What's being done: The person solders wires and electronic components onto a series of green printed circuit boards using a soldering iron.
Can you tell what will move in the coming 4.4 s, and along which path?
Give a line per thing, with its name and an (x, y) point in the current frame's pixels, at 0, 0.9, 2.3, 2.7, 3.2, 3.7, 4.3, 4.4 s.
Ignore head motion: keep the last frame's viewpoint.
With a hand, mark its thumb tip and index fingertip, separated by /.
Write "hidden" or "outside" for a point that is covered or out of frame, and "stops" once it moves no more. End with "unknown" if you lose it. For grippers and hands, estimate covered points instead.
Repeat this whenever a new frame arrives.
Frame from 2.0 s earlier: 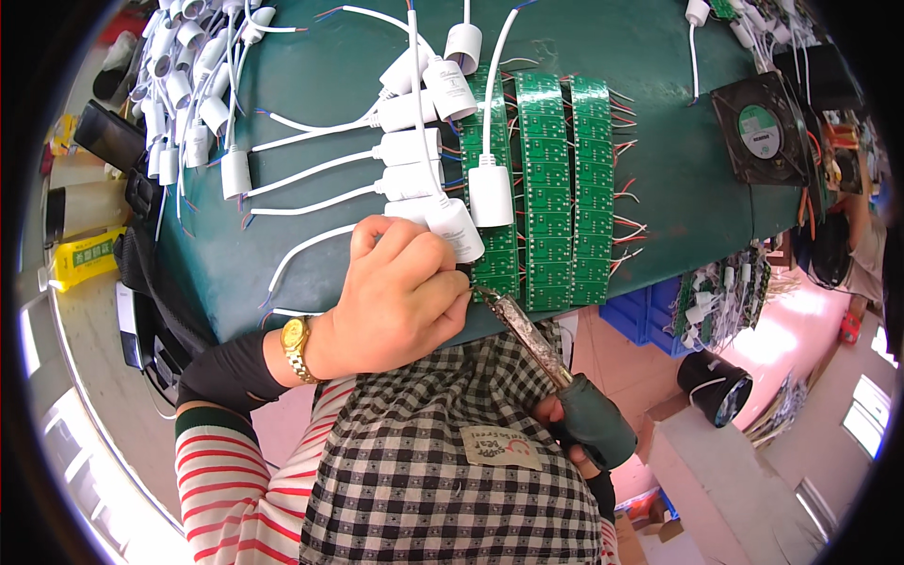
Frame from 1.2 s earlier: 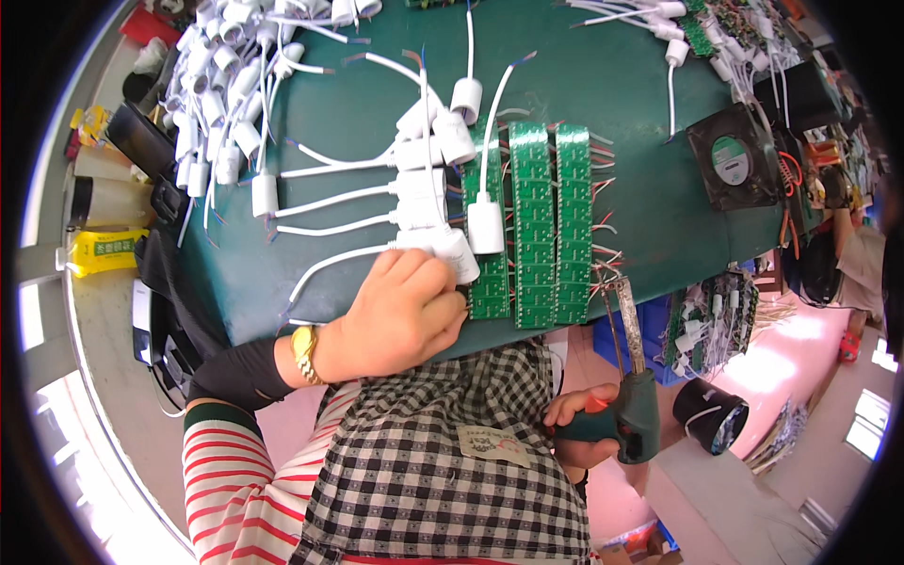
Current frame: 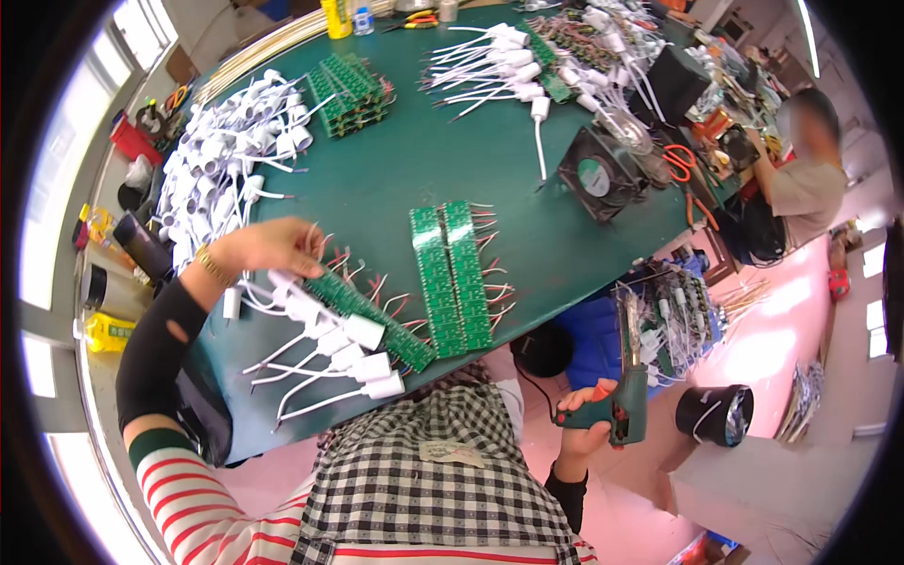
green soldering gun: (629, 395) (646, 493) (647, 460) (665, 433) (622, 384) (617, 354) (613, 325) (615, 327)
green circuit board strip with white sockets attached: (364, 314) (595, 311) (676, 313) (676, 313) hidden hidden hidden hidden
white lamp socket with cable: hidden hidden hidden hidden hidden (318, 214) (333, 306) (333, 306)
white lamp socket with cable: hidden hidden hidden hidden hidden (282, 155) (296, 196) (296, 196)
white lamp socket with cable: hidden hidden hidden hidden hidden (289, 238) (285, 295) (285, 304)
left hand: (315, 283)/(315, 264) (608, 219)/(593, 210) (526, 279)/(537, 248) (454, 346)/(490, 286) (312, 123)/(295, 119) (291, 207)/(286, 215) (280, 89)/(285, 83) (282, 99)/(282, 97)
right hand: (609, 433)/(602, 381) (626, 502)/(638, 462) (635, 460)/(636, 441) (647, 427)/(651, 405) (596, 387)/(602, 361) (590, 361)/(589, 339) (586, 336)/(569, 323) (583, 336)/(566, 323)

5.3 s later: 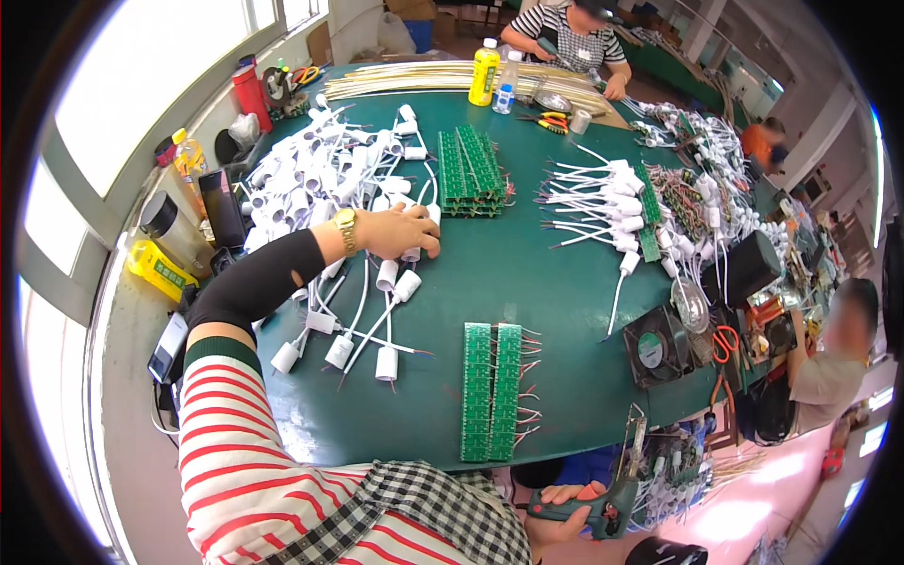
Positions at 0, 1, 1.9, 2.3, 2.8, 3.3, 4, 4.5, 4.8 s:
green soldering gun: (616, 504) (607, 448) (568, 407) (541, 408) (539, 408) (557, 414) (544, 412) stops
white lamp socket with cable: (387, 363) (442, 321) (452, 345) stops
left hand: (405, 253)/(424, 252) (453, 323)/(451, 314) (455, 334)/(454, 331) (453, 333)/(453, 329) (456, 333)/(452, 329) stops
right hand: (591, 506)/(595, 482) (578, 466)/(577, 440) (529, 432)/(533, 410) (509, 440)/(509, 418) (509, 433)/(502, 439) (522, 440)/(521, 416) (511, 442)/(512, 424) (513, 439)/(514, 433) (514, 439)/(514, 435)

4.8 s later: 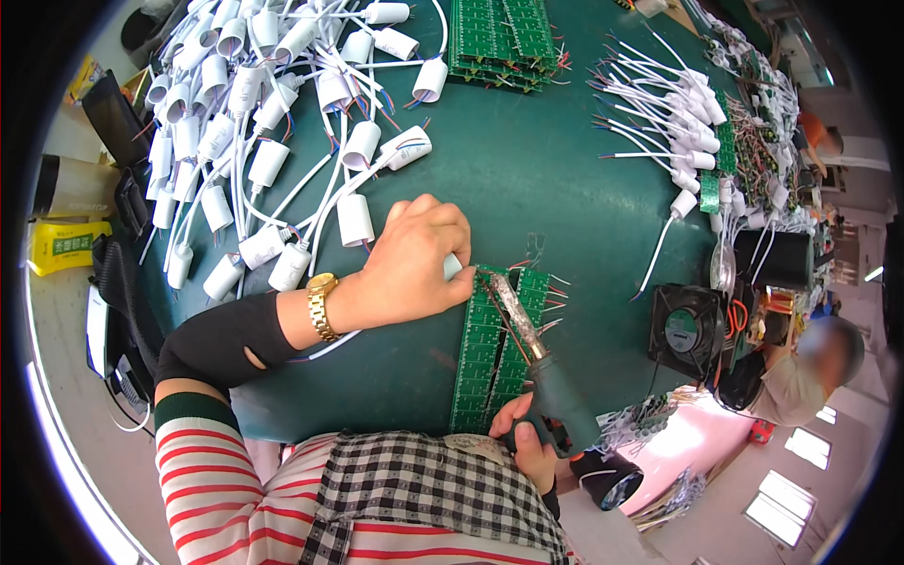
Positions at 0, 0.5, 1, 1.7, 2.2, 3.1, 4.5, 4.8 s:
green soldering gun: (559, 393) (581, 412) (573, 429) (567, 433) (571, 429) (570, 423) (545, 406) (546, 407)
white lamp socket with cable: (451, 266) (451, 262) (447, 261) (452, 262) (472, 257) stops
white lamp socket with cable: (405, 147) (405, 147) (405, 147) (405, 147) (413, 140) (395, 357) (451, 277) (451, 278)
left hand: (459, 274)/(455, 266) (460, 270)/(453, 264) (458, 264)/(450, 259) (453, 242)/(456, 236) (422, 147)/(404, 129) (418, 354)/(412, 348) (460, 282)/(456, 278) (462, 282)/(456, 278)
right hand: (515, 426)/(513, 410) (536, 439)/(543, 396) (530, 452)/(536, 408) (530, 455)/(533, 416) (529, 452)/(535, 415) (528, 450)/(532, 408) (499, 434)/(503, 408) (499, 437)/(505, 420)

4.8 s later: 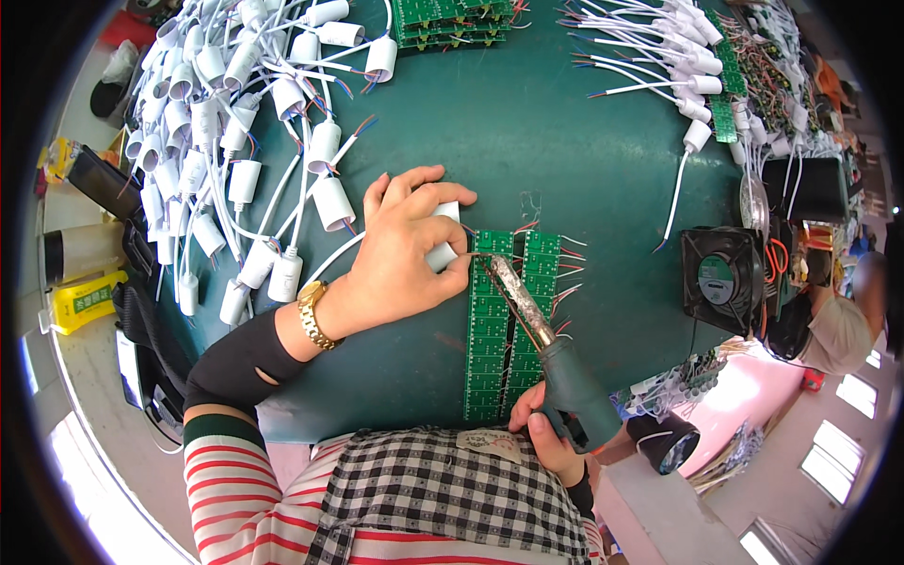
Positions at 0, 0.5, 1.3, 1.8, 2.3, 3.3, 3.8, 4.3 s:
green soldering gun: (571, 381) (597, 382) (577, 381) (577, 378) (624, 392) (611, 431) (619, 435) (610, 427)
white lamp socket with cable: (441, 256) (442, 255) (445, 256) (447, 256) (447, 254) (439, 231) stops
white lamp socket with cable: (284, 277) (284, 277) (284, 277) (284, 277) (284, 277) (284, 277) (287, 293) (335, 344)
left hand: (457, 258)/(449, 255) (457, 258)/(449, 255) (453, 262)/(449, 259) (450, 260)/(448, 260) (454, 259)/(447, 259) (386, 256)/(407, 220) (282, 295)/(307, 293) (363, 348)/(352, 326)
right hand: (522, 418)/(527, 400) (549, 420)/(552, 374) (530, 421)/(533, 380) (527, 416)/(531, 400) (581, 430)/(576, 375) (583, 463)/(576, 411) (584, 460)/(584, 415) (570, 451)/(574, 415)

